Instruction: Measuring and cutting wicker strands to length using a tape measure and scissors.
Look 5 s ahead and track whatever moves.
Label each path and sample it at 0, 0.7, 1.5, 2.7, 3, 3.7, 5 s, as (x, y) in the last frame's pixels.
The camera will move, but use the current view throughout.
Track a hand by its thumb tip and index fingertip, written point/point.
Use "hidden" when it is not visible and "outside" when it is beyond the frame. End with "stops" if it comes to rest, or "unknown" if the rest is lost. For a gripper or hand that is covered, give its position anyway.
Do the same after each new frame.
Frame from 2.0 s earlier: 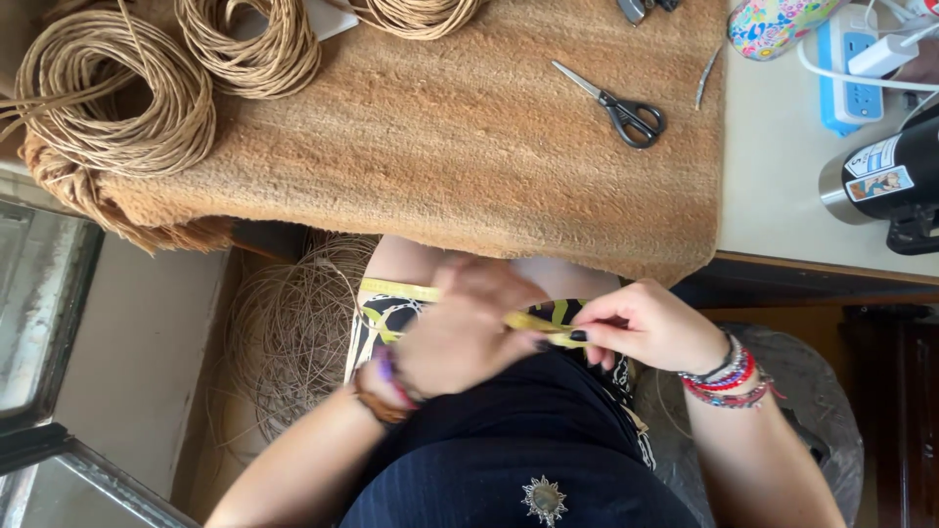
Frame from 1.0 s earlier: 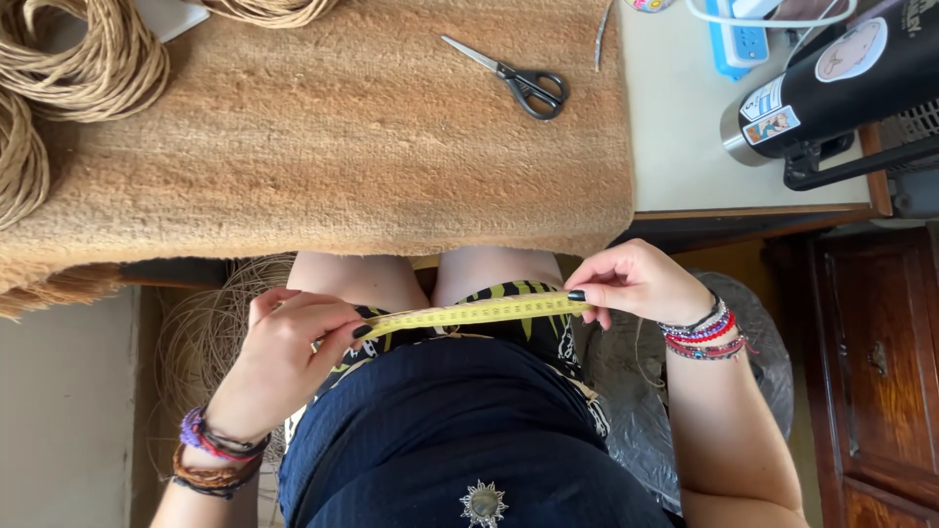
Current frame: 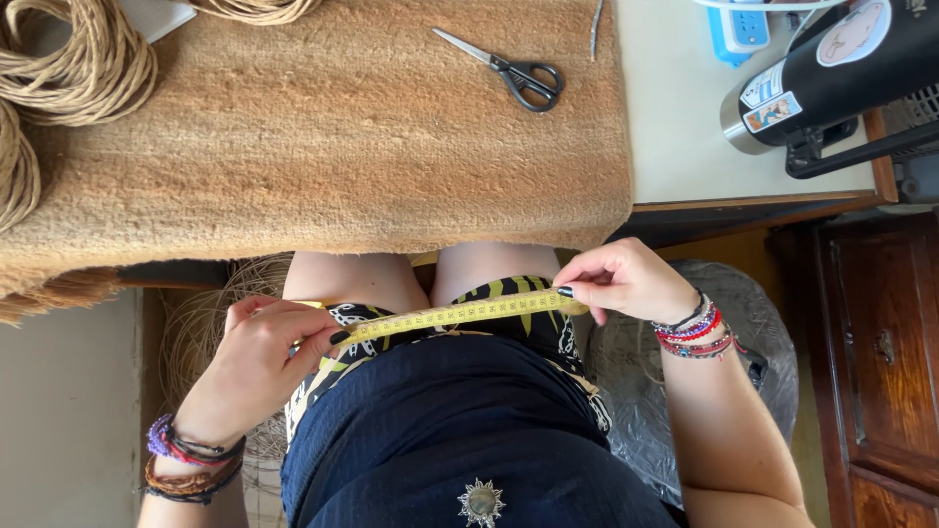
yellow tape measure: (455, 312) (348, 309) (394, 300) stops
long folded wicker strand: (455, 305) (502, 313) (451, 285) (473, 280) (428, 259) (418, 252) (433, 223)
left hand: (330, 334)/(331, 344) (484, 318)/(484, 315) (442, 277)/(428, 253) (392, 299)/(426, 295) (267, 297)/(274, 288) (241, 292)/(245, 293) (410, 243)/(440, 244)
right hand: (569, 291)/(553, 292) (520, 312)/(507, 306) (457, 271)/(435, 278) (556, 276)/(535, 281) (607, 256)/(590, 260) (597, 243)/(582, 251) (480, 227)/(473, 225)

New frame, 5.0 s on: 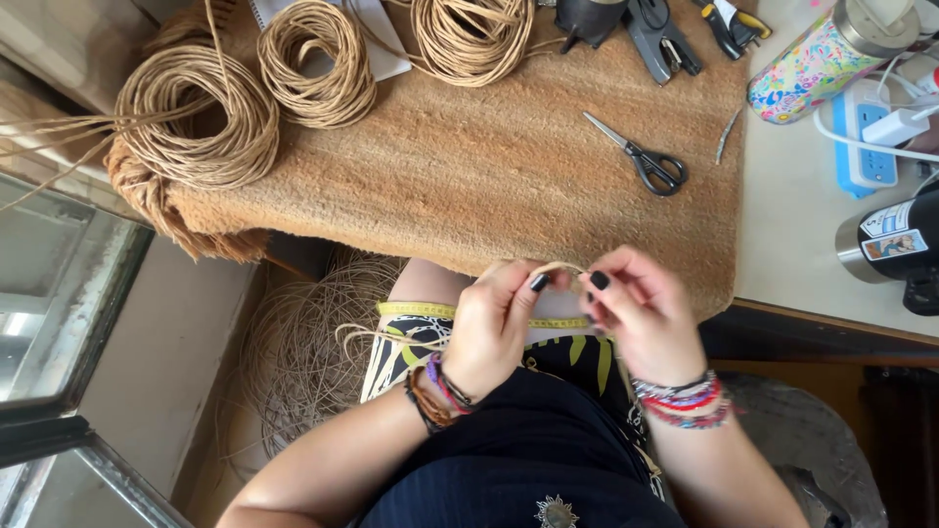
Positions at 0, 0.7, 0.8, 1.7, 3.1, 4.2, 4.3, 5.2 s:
long folded wicker strand: (558, 267) (522, 284) (513, 286) (571, 305) (572, 313) (562, 251) (561, 246) (591, 344)
left hand: (541, 276)/(563, 284) (501, 224)/(524, 248) (443, 194)/(466, 212) (476, 313)/(495, 302) (572, 337)/(569, 279) (561, 268)/(582, 279) (570, 263)/(588, 288) (598, 350)/(599, 286)
right hand: (593, 281)/(586, 279) (543, 297)/(527, 290) (550, 316)/(532, 319) (661, 332)/(649, 345) (597, 320)/(569, 295) (572, 251)/(553, 242) (571, 247)/(546, 236) (600, 340)/(604, 351)

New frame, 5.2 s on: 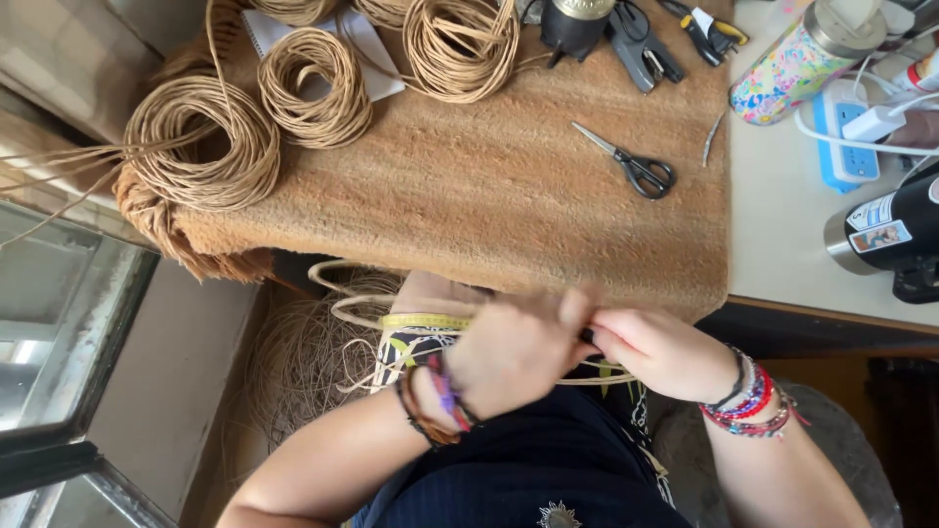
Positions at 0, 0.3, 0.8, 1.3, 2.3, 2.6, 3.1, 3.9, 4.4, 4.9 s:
long folded wicker strand: (584, 340) (566, 306) (557, 324) (551, 278) (565, 310) (552, 264) (516, 237) (593, 331) (549, 289) (578, 333)
left hand: (590, 345)/(588, 282) (494, 313)/(509, 298) (508, 344)/(497, 315) (397, 274)/(397, 276) (557, 325)/(551, 300) (547, 279)/(558, 301) (512, 219)/(536, 236) (594, 344)/(599, 297) (412, 275)/(422, 268) (580, 344)/(561, 327)
right hand: (594, 337)/(598, 348) (656, 330)/(636, 309) (638, 326)/(623, 312) (713, 320)/(705, 315) (586, 306)/(561, 278) (592, 253)/(577, 247) (545, 291)/(532, 270) (601, 330)/(602, 354) (715, 340)/(691, 319) (594, 331)/(606, 344)

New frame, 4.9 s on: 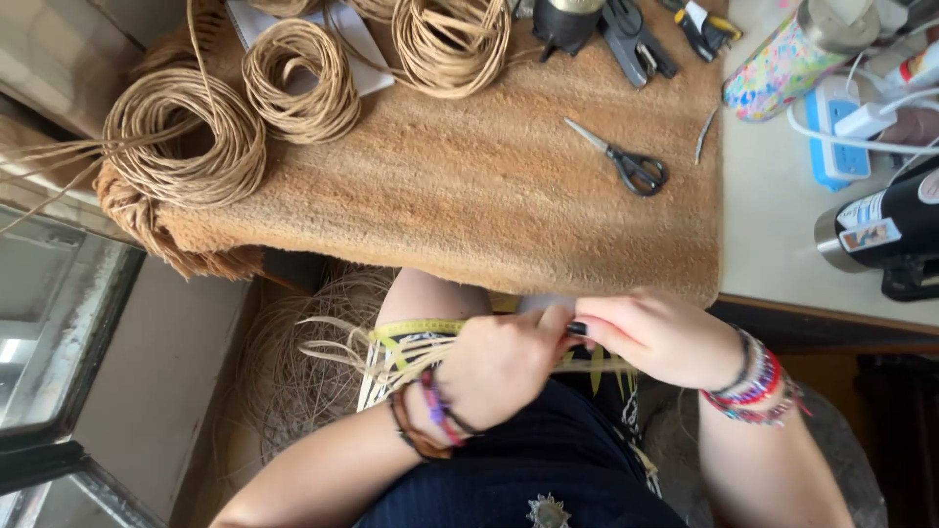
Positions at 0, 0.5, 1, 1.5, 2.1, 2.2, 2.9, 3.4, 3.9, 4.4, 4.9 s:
yellow tape measure: (423, 327) (423, 327) (423, 327) (423, 327) (423, 327) (423, 327) (423, 327) (423, 327) (423, 327) (540, 321) (606, 225)
black-handled scissors: (622, 160) (622, 160) (622, 160) (616, 145) (605, 236) (638, 217) (554, 247) (606, 212) (611, 179) stops
long folded wicker strand: (569, 331) (524, 277) (551, 294) (544, 235) (494, 205) (490, 202) (515, 238) (502, 228) (516, 247) (506, 272) (496, 283)
left hand: (570, 343)/(552, 326) (383, 287)/(396, 279) (496, 300)/(486, 304) (527, 255)/(524, 252) (480, 221)/(478, 222) (482, 218)/(476, 221) (500, 260)/(494, 270) (493, 243)/(495, 274) (511, 262)/(508, 294) (529, 309)/(523, 295) (505, 316)/(506, 315)
right hand: (585, 329)/(597, 342) (660, 312)/(651, 289) (617, 300)/(587, 276) (626, 197)/(621, 173) (606, 302)/(613, 272) (612, 282)/(628, 236) (550, 281)/(539, 289) (587, 256)/(603, 226) (548, 299)/(547, 278) (559, 328)/(562, 334) (727, 202)/(719, 202)

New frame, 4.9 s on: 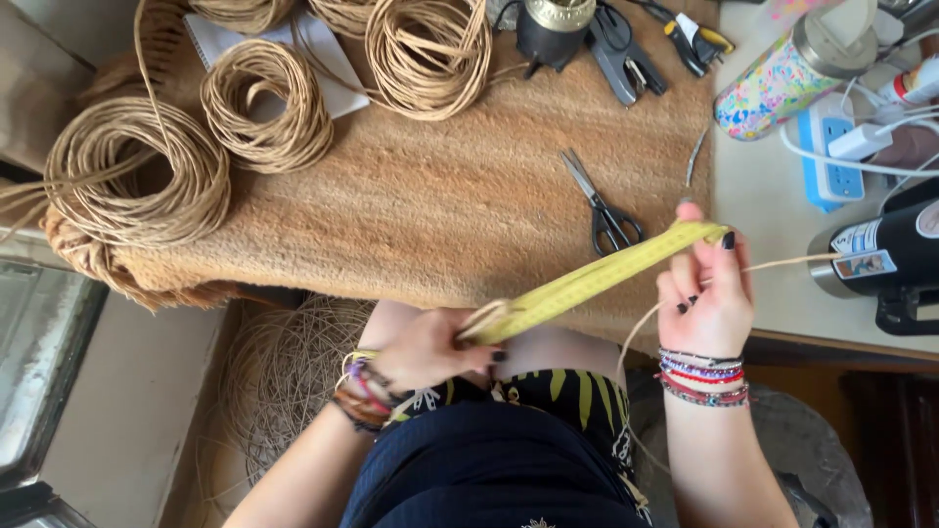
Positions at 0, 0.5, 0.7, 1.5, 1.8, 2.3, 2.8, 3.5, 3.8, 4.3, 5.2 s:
yellow tape measure: (594, 279) (528, 265) (532, 219) (554, 148) (554, 157) (559, 167) (551, 158) stops
long folded wicker strand: (481, 320) (512, 207) (473, 182) (503, 233) (460, 184) (453, 204) (496, 254) (470, 263) (438, 314) (418, 310) (496, 311)
left hand: (491, 356)/(493, 351) (528, 226)/(539, 220) (490, 205)/(499, 191) (507, 255)/(518, 250) (480, 204)/(483, 199) (463, 228)/(454, 198) (494, 269)/(503, 279) (470, 284)/(468, 277) (408, 321)/(395, 241) (417, 303)/(409, 277) (502, 328)/(548, 320)
right hand: (718, 240)/(709, 241) (505, 293)/(500, 262) (545, 234)/(551, 225) (513, 304)/(502, 287) (569, 234)/(565, 220) (572, 245)/(559, 217) (613, 276)/(649, 265) (505, 280)/(496, 276) (478, 297)/(472, 299) (499, 313)/(469, 305) (510, 351)/(495, 338)

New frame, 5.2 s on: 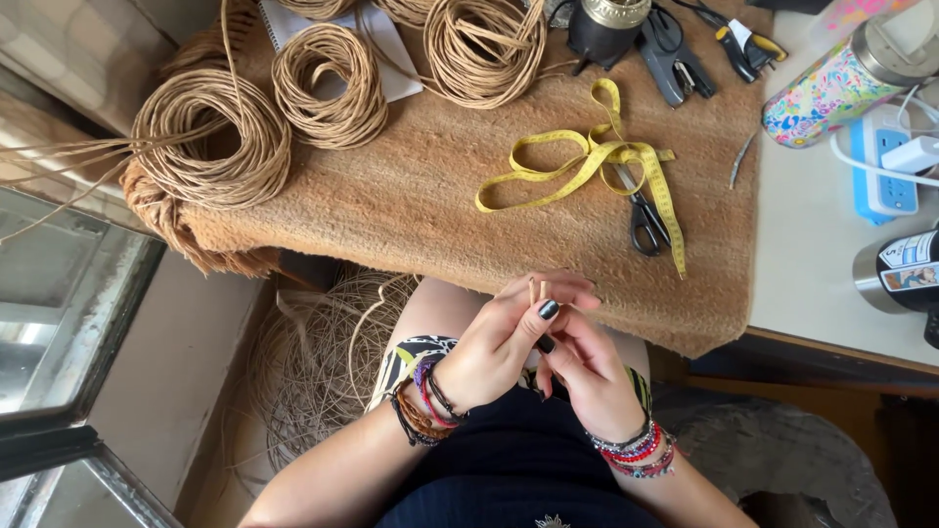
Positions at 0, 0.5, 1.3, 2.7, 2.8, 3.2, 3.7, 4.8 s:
long folded wicker strand: (538, 296) (552, 320) (548, 303) (612, 348) (609, 347) (630, 387) (613, 396) (622, 347)
left hand: (549, 307)/(591, 306) (562, 320)/(602, 316) (423, 231)/(472, 229) (462, 329)/(489, 330) (441, 311)/(446, 316) (577, 382)/(577, 389) (577, 394)/(548, 363) (443, 319)/(472, 316)
right hand: (546, 338)/(532, 326) (565, 343)/(547, 346) (688, 366)/(676, 382) (754, 396)/(734, 389) (779, 400)/(760, 401) (686, 399)/(670, 396) (683, 406)/(671, 413) (775, 397)/(758, 394)

